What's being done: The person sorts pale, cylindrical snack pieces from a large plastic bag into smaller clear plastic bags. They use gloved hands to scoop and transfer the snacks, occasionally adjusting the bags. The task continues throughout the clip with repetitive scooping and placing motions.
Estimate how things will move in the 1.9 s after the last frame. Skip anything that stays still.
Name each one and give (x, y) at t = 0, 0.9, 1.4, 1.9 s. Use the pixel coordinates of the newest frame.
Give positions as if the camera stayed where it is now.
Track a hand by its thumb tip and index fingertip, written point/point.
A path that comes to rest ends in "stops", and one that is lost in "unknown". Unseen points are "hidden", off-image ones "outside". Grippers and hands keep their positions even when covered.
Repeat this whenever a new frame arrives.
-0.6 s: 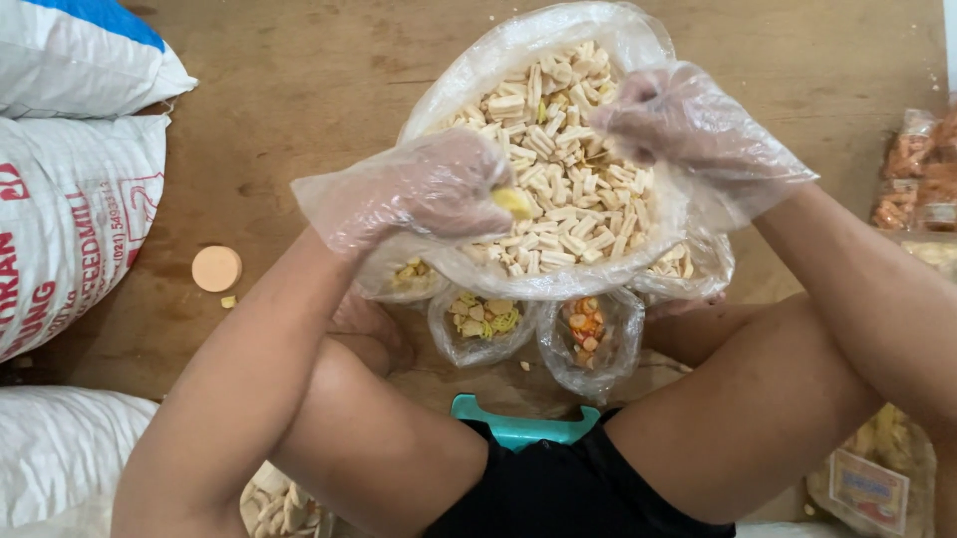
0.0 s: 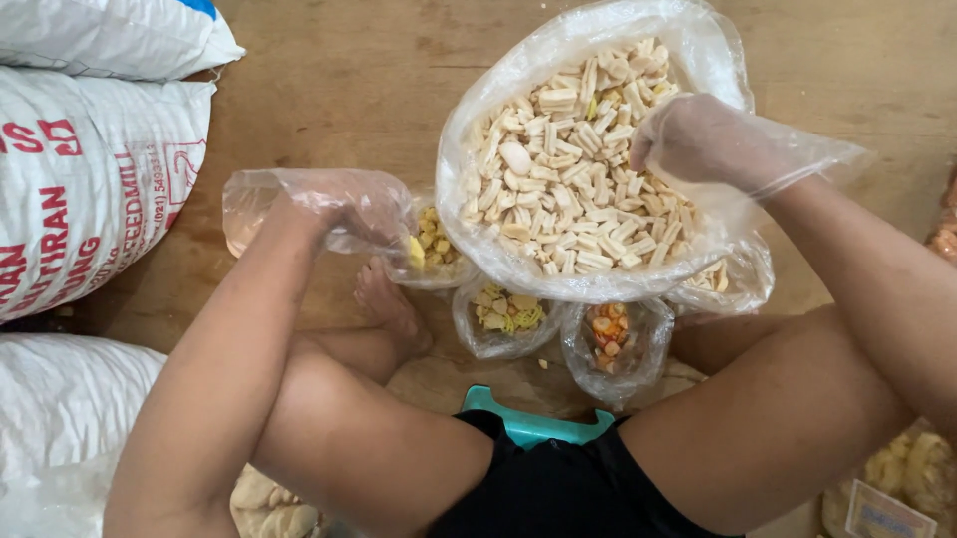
left hand: (392, 260)/(393, 248) (531, 223)/(535, 210) (518, 207)/(516, 202) (610, 217)/(560, 224)
right hand: (660, 148)/(639, 180) (652, 169)/(663, 180) (641, 168)/(652, 168) (621, 197)/(619, 194)

